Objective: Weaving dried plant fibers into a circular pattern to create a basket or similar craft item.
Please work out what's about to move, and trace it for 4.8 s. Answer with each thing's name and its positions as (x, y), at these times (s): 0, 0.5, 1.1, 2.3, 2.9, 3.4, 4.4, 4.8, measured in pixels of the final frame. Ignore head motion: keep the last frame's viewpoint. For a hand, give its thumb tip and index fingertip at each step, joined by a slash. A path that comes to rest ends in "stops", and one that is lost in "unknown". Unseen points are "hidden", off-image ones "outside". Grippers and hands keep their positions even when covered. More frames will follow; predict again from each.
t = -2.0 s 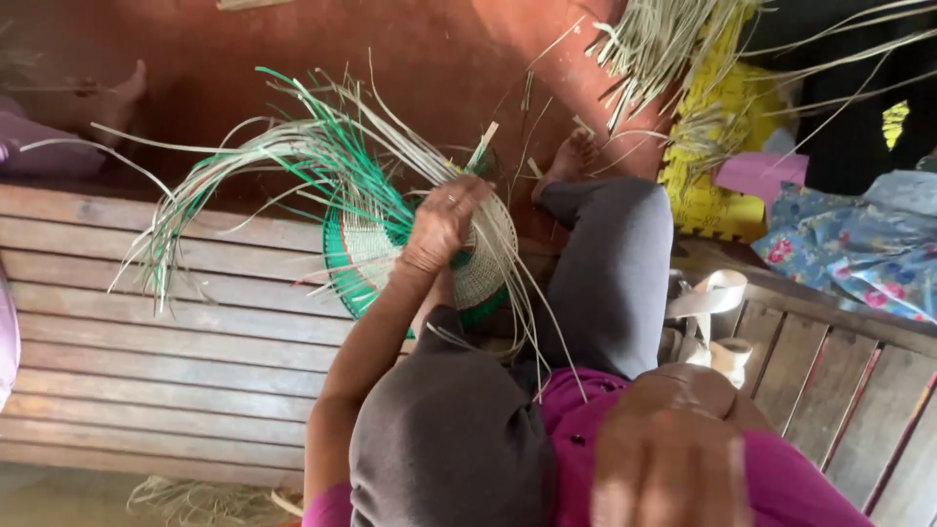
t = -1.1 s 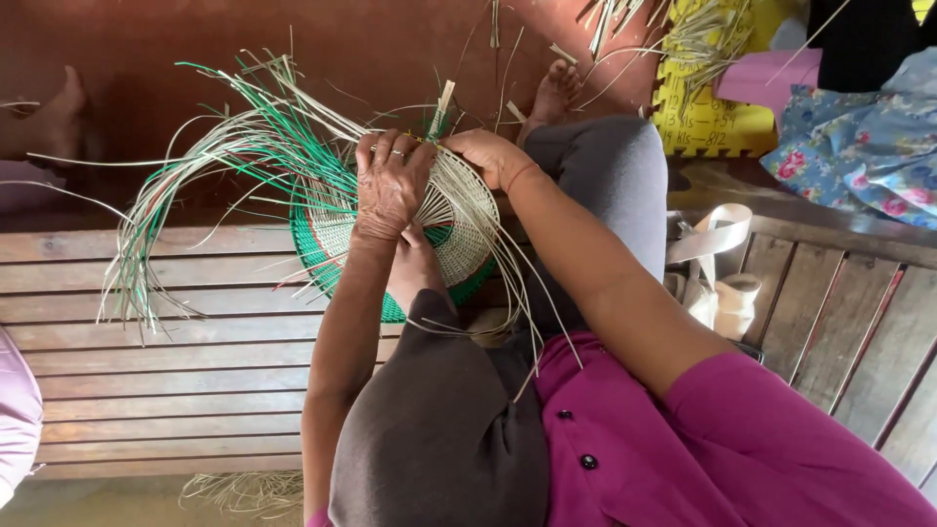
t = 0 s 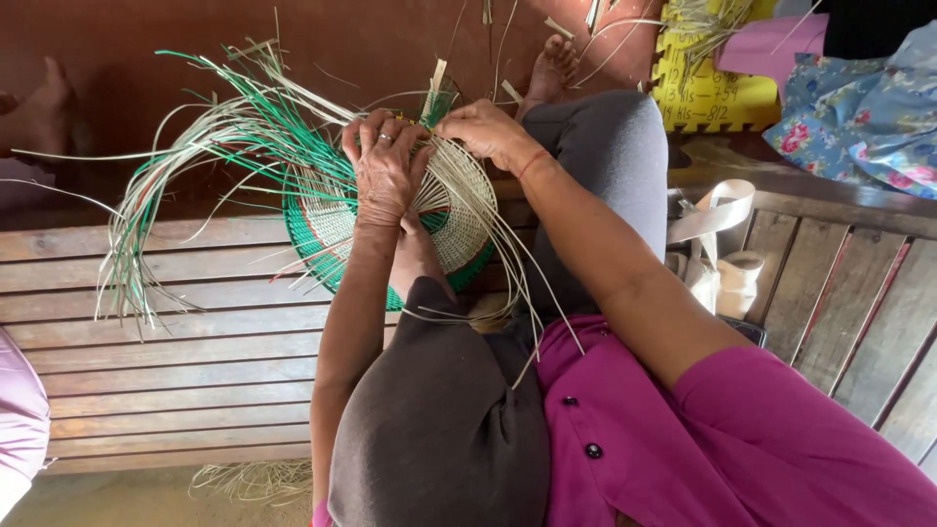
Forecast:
single long cream fiber strip: hidden hidden (363, 81) (405, 73) (481, 62) (395, 88) (417, 144) (416, 153)
left hand: (434, 149)/(423, 134) (430, 147)/(427, 139) (428, 152)/(423, 140) (427, 148)/(423, 148) (429, 152)/(413, 119) (404, 165)/(414, 161) (404, 162)/(404, 177) (411, 178)/(410, 191)
right hand: (443, 130)/(439, 136) (435, 127)/(430, 137) (425, 164)/(438, 167) (435, 129)/(432, 136) (438, 110)/(437, 107) (356, 111)/(345, 69) (441, 129)/(454, 131) (439, 128)/(444, 134)

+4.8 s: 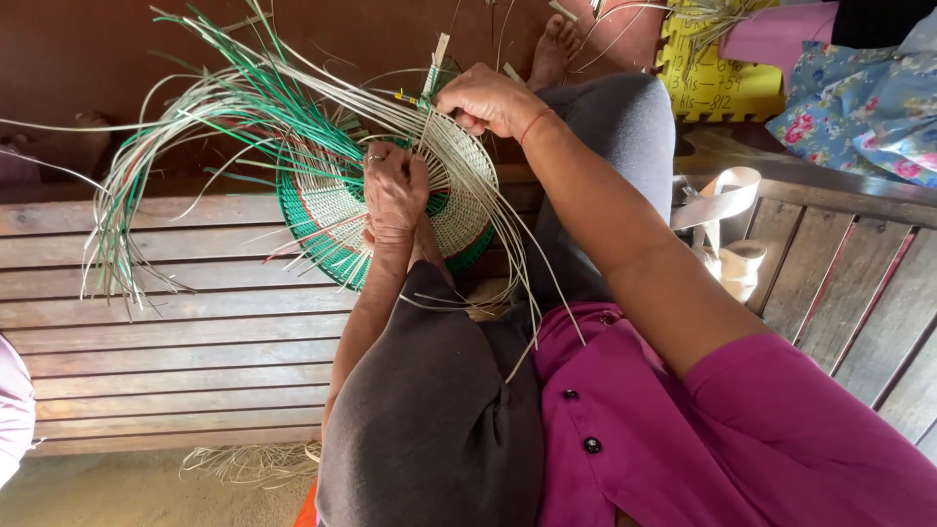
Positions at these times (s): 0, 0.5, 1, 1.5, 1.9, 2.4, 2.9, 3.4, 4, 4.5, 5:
single long cream fiber strip: (419, 135) (414, 142) (406, 177) (374, 149) (377, 159) (380, 152) (381, 137) (377, 138) (395, 118) (389, 116) (389, 94)
left hand: (413, 161)/(412, 174) (414, 171)/(413, 178) (384, 260)/(379, 255) (413, 168)/(414, 158) (401, 165)/(399, 158) (410, 157)/(406, 150) (413, 148)/(415, 140) (413, 150)/(415, 142) (418, 142)/(416, 123) (423, 151)/(422, 146) (418, 178)/(413, 176)
right hand: (443, 108)/(448, 115) (431, 110)/(450, 126) (435, 109)/(436, 116) (436, 112)/(432, 115) (439, 112)/(432, 115) (439, 111)/(432, 113) (439, 109)/(431, 110) (440, 108)/(431, 110) (443, 101)/(437, 121) (443, 102)/(426, 110) (442, 106)/(424, 113)

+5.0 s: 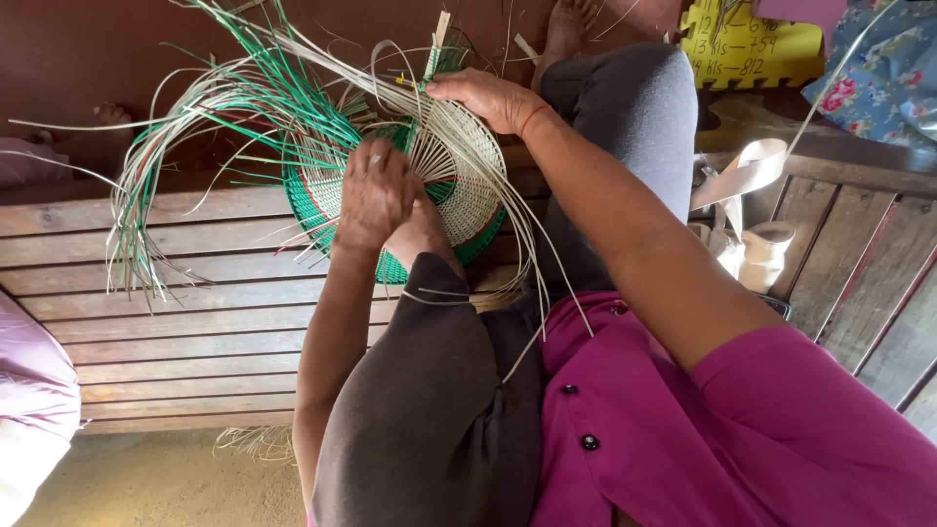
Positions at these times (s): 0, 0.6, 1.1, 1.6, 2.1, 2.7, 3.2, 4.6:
single long cream fiber strip: (376, 81) (405, 139) (411, 129) (410, 132) (404, 134) (398, 164) (416, 140) (441, 95)
left hand: (410, 168)/(404, 166) (417, 188)/(401, 185) (404, 157)/(397, 161) (404, 153)/(396, 158) (409, 155)/(402, 163) (391, 198)/(401, 201) (413, 137)/(414, 124) (424, 113)/(417, 112)
right hand: (433, 90)/(416, 97) (424, 96)/(420, 112) (426, 99)/(437, 78) (429, 102)/(436, 101) (421, 90)/(434, 91) (393, 136)/(445, 148) (430, 159)/(423, 158) (470, 121)/(462, 122)

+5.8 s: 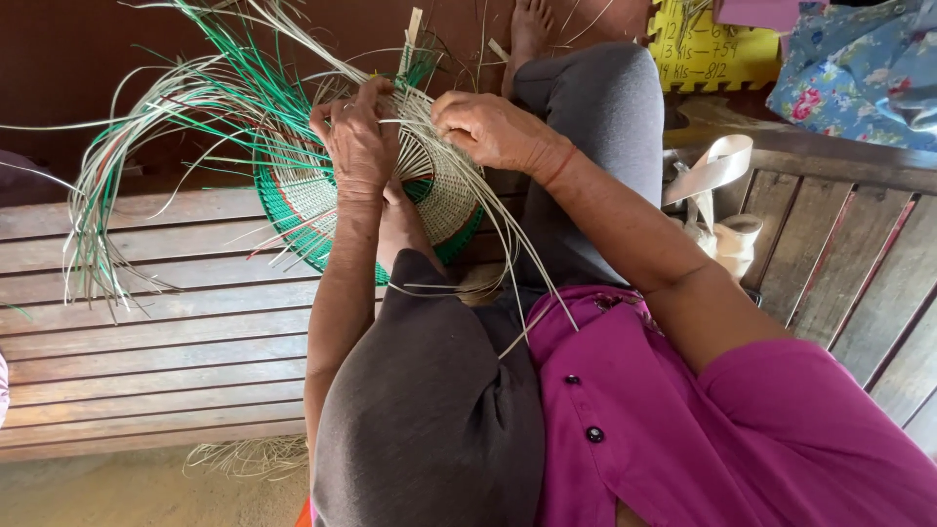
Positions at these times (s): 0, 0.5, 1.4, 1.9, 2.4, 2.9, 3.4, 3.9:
single long cream fiber strip: (413, 117) (400, 98) (392, 79) (388, 91) (394, 87) (388, 143) (381, 185) (386, 195)
left hand: (384, 111)/(391, 90) (383, 105)/(376, 103) (378, 128)/(372, 99) (387, 123)/(385, 117) (387, 126)/(392, 114) (390, 120)/(392, 121) (388, 128)/(392, 118) (394, 128)/(384, 125)
right hand: (449, 137)/(444, 135) (435, 105)/(435, 104) (387, 105)/(389, 103) (388, 112)/(386, 103) (413, 107)/(403, 103) (396, 165)/(397, 170) (381, 198)/(367, 185) (379, 272)/(379, 275)

